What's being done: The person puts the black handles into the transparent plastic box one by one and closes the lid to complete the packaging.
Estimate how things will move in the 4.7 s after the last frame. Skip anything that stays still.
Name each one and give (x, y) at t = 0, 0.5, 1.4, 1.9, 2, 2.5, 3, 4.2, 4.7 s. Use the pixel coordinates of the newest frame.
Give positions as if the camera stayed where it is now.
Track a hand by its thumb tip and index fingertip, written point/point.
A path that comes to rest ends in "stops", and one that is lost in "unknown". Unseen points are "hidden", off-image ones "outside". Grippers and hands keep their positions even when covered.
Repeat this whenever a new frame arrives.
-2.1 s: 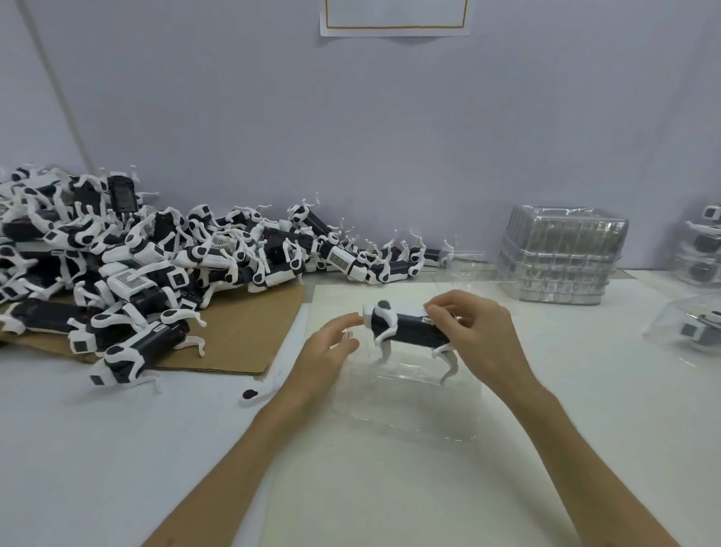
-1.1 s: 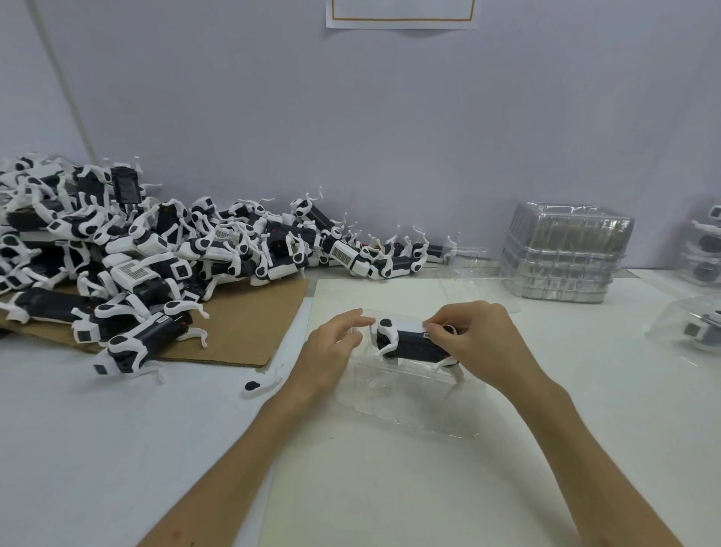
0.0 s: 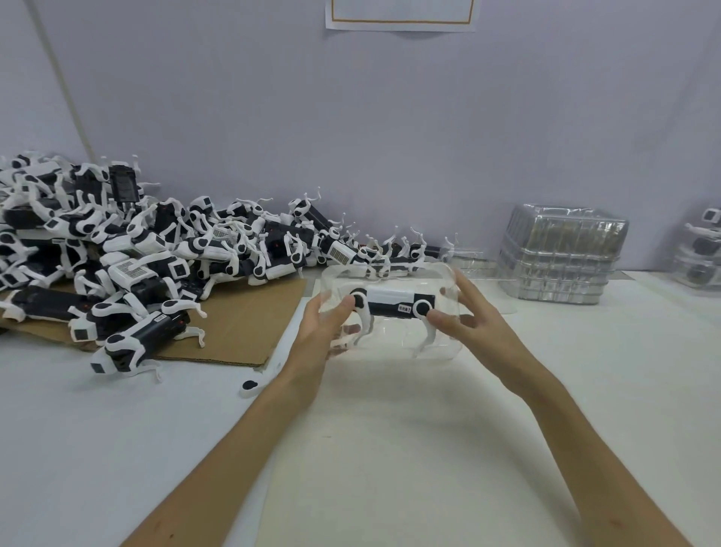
black and white robot dog toy: (392, 305) (386, 306) (387, 310) (396, 321) (398, 324) (382, 357) (383, 346) (391, 310) (385, 308)
clear plastic packaging tray: (391, 314) (386, 316) (387, 324) (394, 331) (396, 333) (384, 375) (387, 366) (394, 316) (389, 314)
left hand: (354, 297)/(337, 285) (370, 305)/(336, 282) (369, 327)/(323, 293) (359, 305)/(338, 311) (342, 301)/(333, 316) (343, 317)/(343, 320) (373, 345)/(364, 314) (383, 320)/(350, 275) (379, 316)/(345, 275)
right hand: (429, 312)/(443, 258) (428, 312)/(441, 270) (424, 321)/(446, 275) (432, 310)/(437, 300) (436, 311)/(442, 300) (433, 342)/(418, 315) (432, 318)/(421, 284) (410, 330)/(416, 307) (411, 317)/(415, 296)

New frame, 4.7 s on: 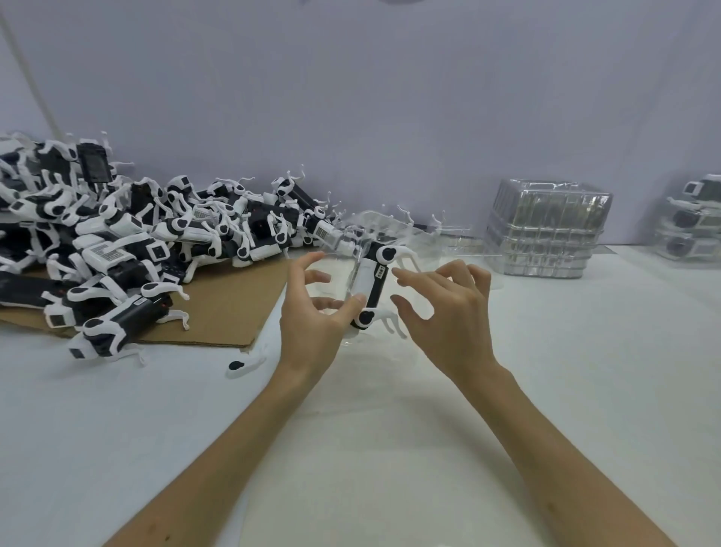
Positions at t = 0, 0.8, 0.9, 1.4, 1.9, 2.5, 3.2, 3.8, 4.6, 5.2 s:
black and white robot dog toy: (371, 284) (383, 289) (383, 288) (379, 286) (380, 285) (375, 284) (388, 324) (393, 314) (390, 314) (473, 307)
clear plastic packaging tray: (374, 290) (386, 291) (386, 291) (383, 289) (387, 290) (379, 291) (394, 339) (395, 334) (394, 333) (472, 327)
left hand: (364, 292)/(329, 252) (383, 302)/(348, 249) (381, 303)/(347, 250) (379, 299)/(344, 250) (377, 300)/(356, 256) (368, 294)/(340, 255) (347, 288)/(354, 289) (342, 303)/(337, 290) (343, 303)/(339, 287) (345, 313)/(347, 299)
right hand: (397, 293)/(401, 271) (399, 306)/(409, 284) (400, 305)/(409, 284) (393, 305)/(408, 277) (395, 304)/(408, 280) (397, 301)/(400, 282) (428, 277)/(420, 277) (421, 300)/(407, 292) (396, 304)/(374, 293) (368, 294)/(371, 264)

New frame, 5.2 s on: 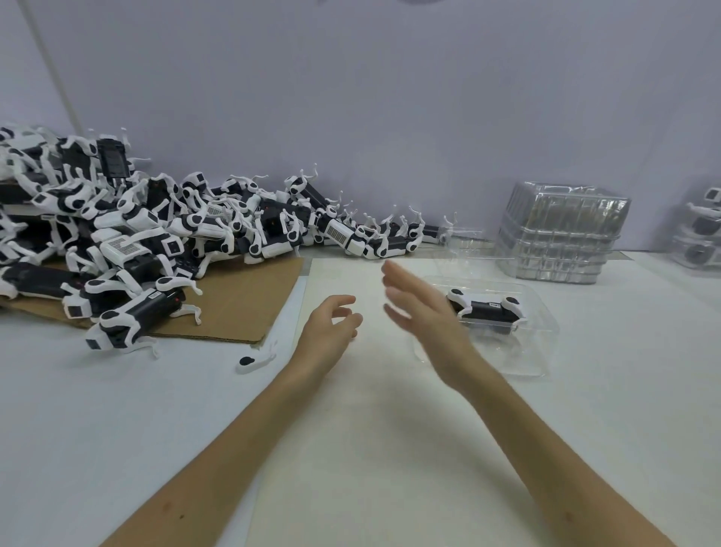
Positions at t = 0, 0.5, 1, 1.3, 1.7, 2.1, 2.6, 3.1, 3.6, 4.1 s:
black and white robot dog toy: (486, 310) (623, 305) hidden hidden hidden hidden hidden hidden hidden hidden
clear plastic packaging tray: (488, 329) (632, 323) outside outside outside outside outside outside hidden hidden
clear plastic packaging tray: (473, 261) (473, 261) (473, 261) (475, 256) (437, 234) (378, 262) (382, 260) (390, 334) (394, 334) (391, 323)
left hand: (356, 312)/(357, 298) (359, 315)/(361, 300) (364, 319)/(365, 303) (367, 321)/(368, 304) (352, 300)/(365, 303) (315, 278)/(335, 282) (314, 272)/(327, 301) (313, 284)/(308, 282) (343, 316)/(335, 279) (347, 322)/(336, 280)
right hand: (379, 294)/(383, 264) (529, 290)/(551, 289) (463, 293)/(477, 259) (452, 281)/(473, 248) (452, 275)/(455, 263) (434, 316)/(423, 299) (434, 311)/(427, 294) (441, 318)/(426, 334) (391, 262)/(399, 219) (343, 253)/(345, 211)

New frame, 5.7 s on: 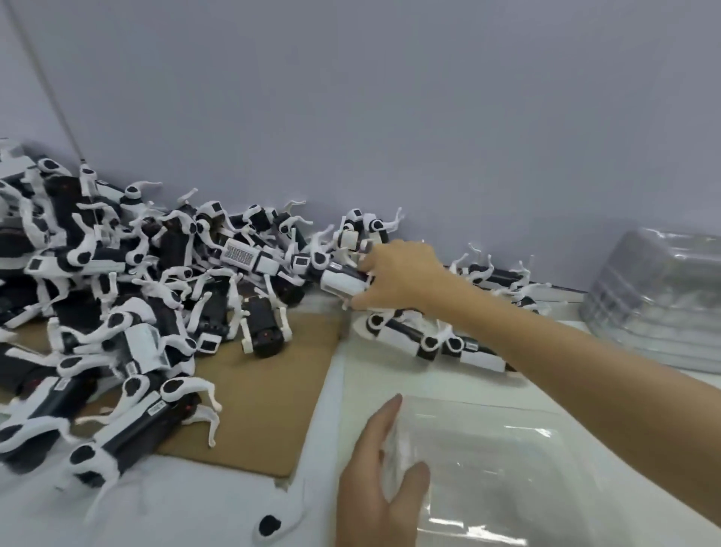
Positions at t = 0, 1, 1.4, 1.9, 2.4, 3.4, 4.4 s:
clear plastic packaging tray: hidden outside outside outside (512, 519) (520, 524) (486, 432)
black and white robot dog toy: hidden (589, 385) (580, 392) (672, 401) (549, 458) (523, 493) (486, 424)

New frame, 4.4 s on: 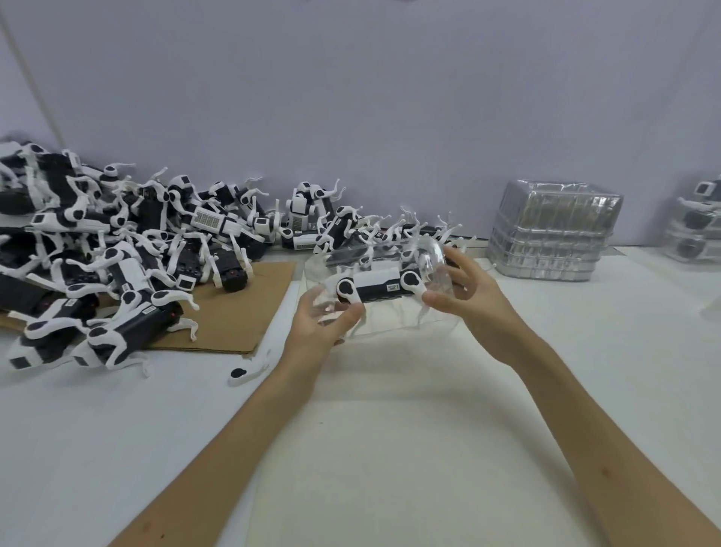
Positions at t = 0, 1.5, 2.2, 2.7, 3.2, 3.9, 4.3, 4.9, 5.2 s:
clear plastic packaging tray: (381, 293) (372, 302) (384, 304) (378, 308) (377, 311) (380, 311) (381, 324) (393, 320) (391, 327)
black and white robot dog toy: (379, 285) (375, 294) (390, 297) (380, 301) (377, 303) (379, 303) (379, 318) (391, 306) (390, 315)
left hand: (365, 308)/(333, 286) (368, 312)/(303, 284) (379, 308)/(303, 272) (372, 304)/(347, 281) (367, 302)/(343, 284) (365, 299)/(343, 285) (351, 307)/(337, 286) (356, 310)/(333, 265) (343, 291)/(343, 274)
right hand: (421, 297)/(433, 244) (389, 302)/(395, 305) (392, 315)/(404, 308) (387, 323)/(397, 316) (388, 325)/(395, 314) (386, 321)/(395, 315) (400, 293)/(427, 251) (421, 296)/(430, 253) (417, 293)/(409, 295)

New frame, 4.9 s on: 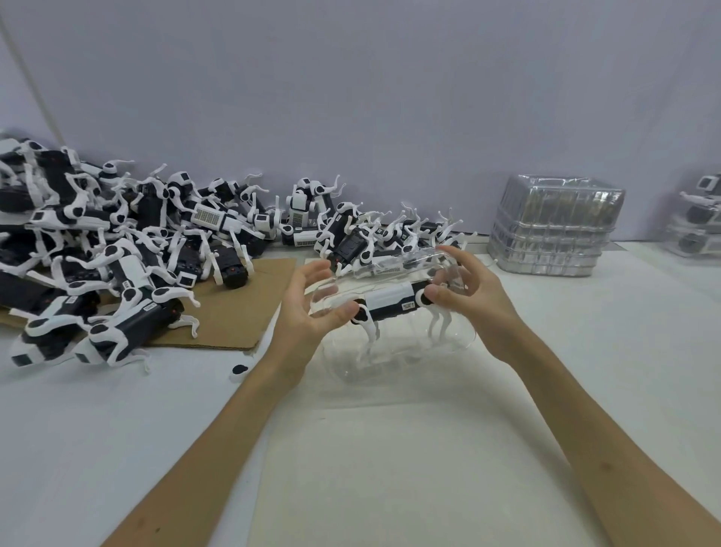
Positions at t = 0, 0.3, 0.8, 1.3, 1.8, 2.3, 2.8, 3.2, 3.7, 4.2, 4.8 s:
clear plastic packaging tray: (394, 316) (392, 323) (385, 298) (361, 289) (382, 293) (388, 287) (382, 267) (393, 274) (402, 340) (406, 342) (540, 347)
black and white robot dog toy: (392, 302) (391, 311) (378, 289) (358, 285) (383, 286) (387, 281) (379, 268) (392, 276) (400, 317) (399, 319) (536, 331)
left hand: (357, 306)/(333, 261) (344, 287)/(344, 270) (353, 296)/(348, 282) (365, 290)/(332, 294) (390, 302)/(347, 294) (387, 303)/(353, 297) (379, 305)/(330, 275) (388, 313)/(340, 274) (341, 298)/(331, 286) (352, 303)/(340, 289) (351, 298)/(353, 293)
right hand: (422, 292)/(431, 248) (418, 289)/(410, 291) (413, 278)/(437, 226) (372, 312)/(389, 289) (386, 310)/(402, 308) (394, 304)/(411, 304) (433, 270)/(422, 274) (446, 277)/(442, 243) (439, 317)/(450, 310) (403, 312)/(389, 297) (443, 346)/(431, 291)

